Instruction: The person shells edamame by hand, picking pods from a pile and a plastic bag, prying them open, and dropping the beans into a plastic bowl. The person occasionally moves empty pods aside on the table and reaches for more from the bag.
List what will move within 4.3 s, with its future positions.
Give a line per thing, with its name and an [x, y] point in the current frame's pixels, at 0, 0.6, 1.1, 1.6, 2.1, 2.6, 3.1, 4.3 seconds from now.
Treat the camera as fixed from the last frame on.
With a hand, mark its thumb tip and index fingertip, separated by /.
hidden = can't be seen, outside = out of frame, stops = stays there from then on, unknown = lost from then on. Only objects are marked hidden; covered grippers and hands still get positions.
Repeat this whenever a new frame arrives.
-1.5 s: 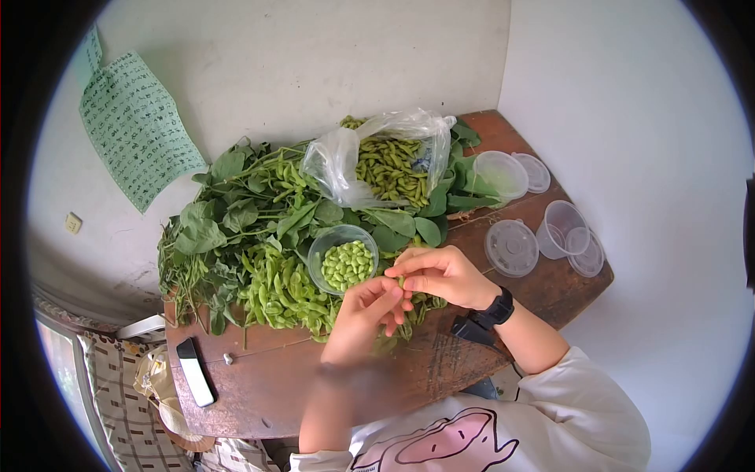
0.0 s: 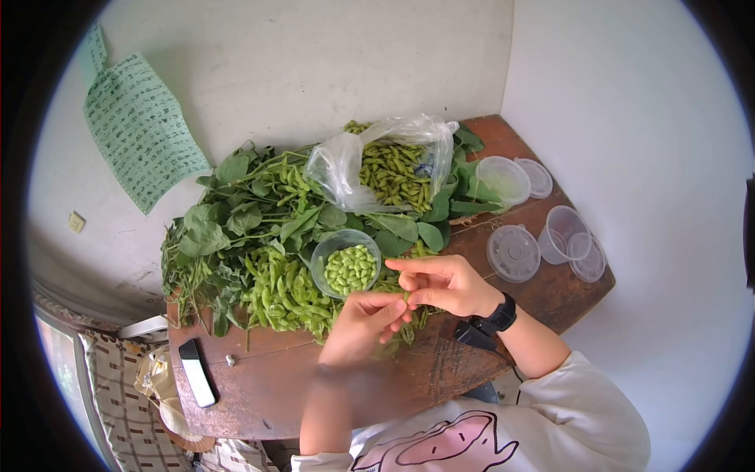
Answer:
left hand: [405, 303]/[413, 312] [406, 295]/[413, 292] [407, 300]/[405, 290] [401, 294]/[395, 287] [397, 294]/[394, 287] [410, 306]/[413, 286] [411, 304]/[413, 285] [392, 288]/[389, 280]
right hand: [413, 304]/[389, 262] [414, 294]/[401, 237] [412, 303]/[405, 232] [414, 296]/[417, 229] [416, 299]/[429, 236] [418, 297]/[437, 233] [417, 295]/[435, 241] [413, 285]/[410, 277]

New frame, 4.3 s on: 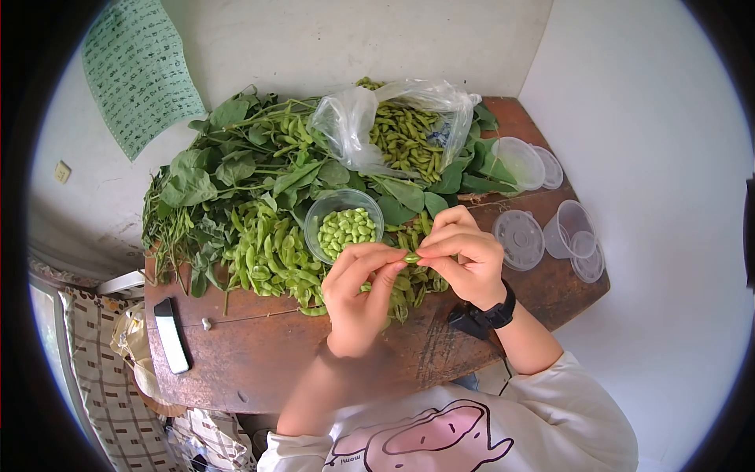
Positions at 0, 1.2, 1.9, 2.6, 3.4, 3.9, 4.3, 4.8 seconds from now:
green edamame pod: [412, 258] [400, 243] [404, 249] [419, 239] [382, 234] [399, 243] [394, 246] [401, 249]
left hand: [399, 261]/[398, 251] [388, 253]/[390, 245] [399, 262]/[393, 238] [359, 241]/[349, 227] [378, 248]/[368, 231] [393, 257]/[388, 243] [386, 255]/[383, 246] [390, 259]/[393, 254]
right hand: [421, 260]/[422, 251] [420, 254]/[414, 238] [421, 269]/[419, 257] [426, 247]/[426, 236] [394, 241]/[386, 229] [410, 253]/[406, 239] [408, 249]/[403, 240] [415, 249]/[408, 246]

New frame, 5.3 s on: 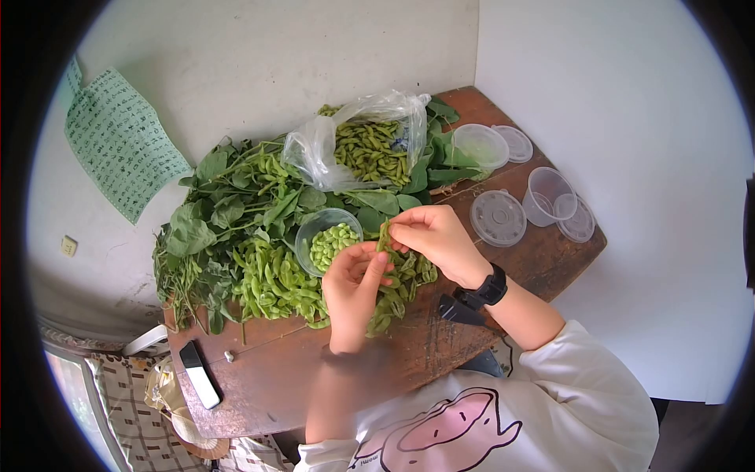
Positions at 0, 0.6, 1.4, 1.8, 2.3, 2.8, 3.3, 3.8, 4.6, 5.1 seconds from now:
green edamame pod: [385, 236] [383, 244] [393, 244] [389, 254] [393, 262] [389, 243] [393, 249] [385, 250] [385, 246] [407, 233]
left hand: [377, 252]/[376, 243] [374, 258]/[386, 253] [385, 256]/[389, 250] [377, 256]/[388, 258] [384, 263]/[392, 269] [385, 257]/[377, 243] [386, 261]/[381, 250] [368, 253]/[376, 242] [382, 257]/[380, 242] [354, 252]/[350, 240]
right hand: [393, 230]/[387, 229] [396, 237]/[386, 239] [397, 248]/[389, 244] [398, 250]/[389, 250] [403, 258]/[393, 259] [399, 246]/[397, 238] [401, 249]/[394, 247] [395, 247]/[387, 247] [396, 255]/[398, 247] [406, 237]/[409, 231]

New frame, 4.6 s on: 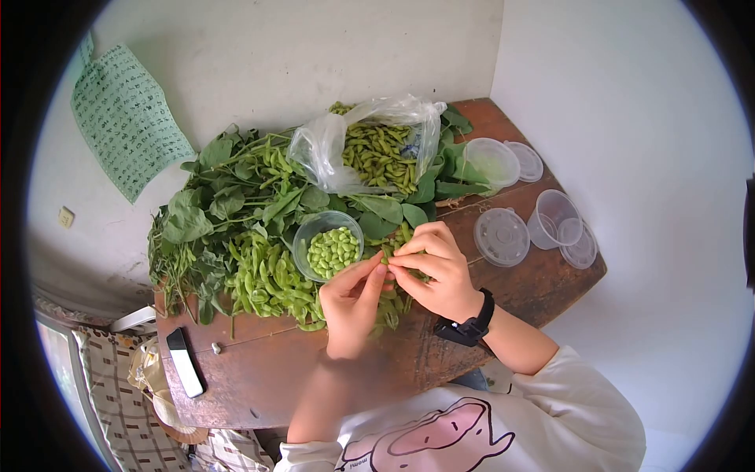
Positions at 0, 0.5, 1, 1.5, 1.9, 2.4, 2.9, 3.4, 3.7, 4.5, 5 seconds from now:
green edamame pod: [386, 258] [411, 247] hidden hidden hidden hidden hidden hidden hidden hidden hidden
green edamame pod: hidden hidden hidden hidden [375, 191] [373, 254] [386, 259] [390, 270] [392, 277] [394, 266] [389, 268]
left hand: [381, 268]/[381, 252] [354, 260]/[350, 248] [315, 252]/[308, 235] [305, 254]/[289, 238] [326, 254]/[326, 239] [373, 265]/[372, 252] [384, 270]/[389, 274] [379, 270]/[394, 285] [380, 277]/[389, 296] [392, 275]/[398, 272] [387, 274]/[386, 263]
right hand: [397, 269]/[400, 262] [409, 251]/[412, 245] [413, 218]/[409, 211] [393, 174]/[392, 172] [383, 196]/[384, 189] [385, 257]/[377, 244] [394, 260]/[382, 255] [400, 274]/[388, 263] [398, 281]/[383, 262] [399, 273]/[390, 223] [396, 276]/[388, 225]

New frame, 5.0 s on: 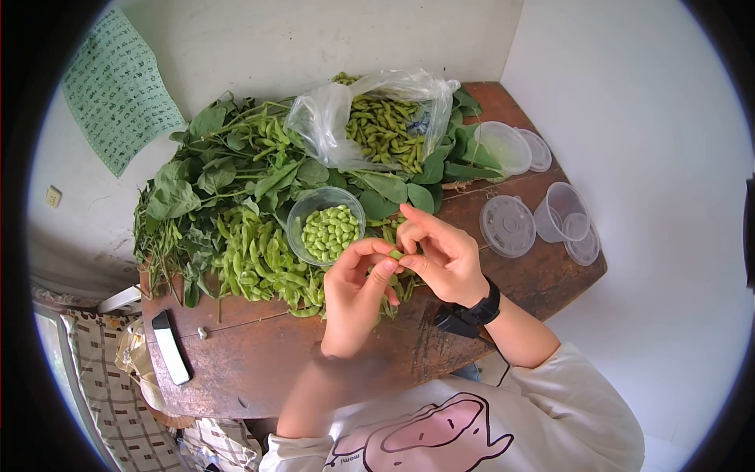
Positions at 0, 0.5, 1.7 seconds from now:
green edamame pod: [396, 255] [389, 249] [387, 238]
left hand: [394, 261]/[392, 248] [379, 257]/[375, 251] [376, 244]/[382, 240]
right hand: [403, 264]/[400, 207] [399, 261]/[392, 224] [401, 245]/[402, 234]

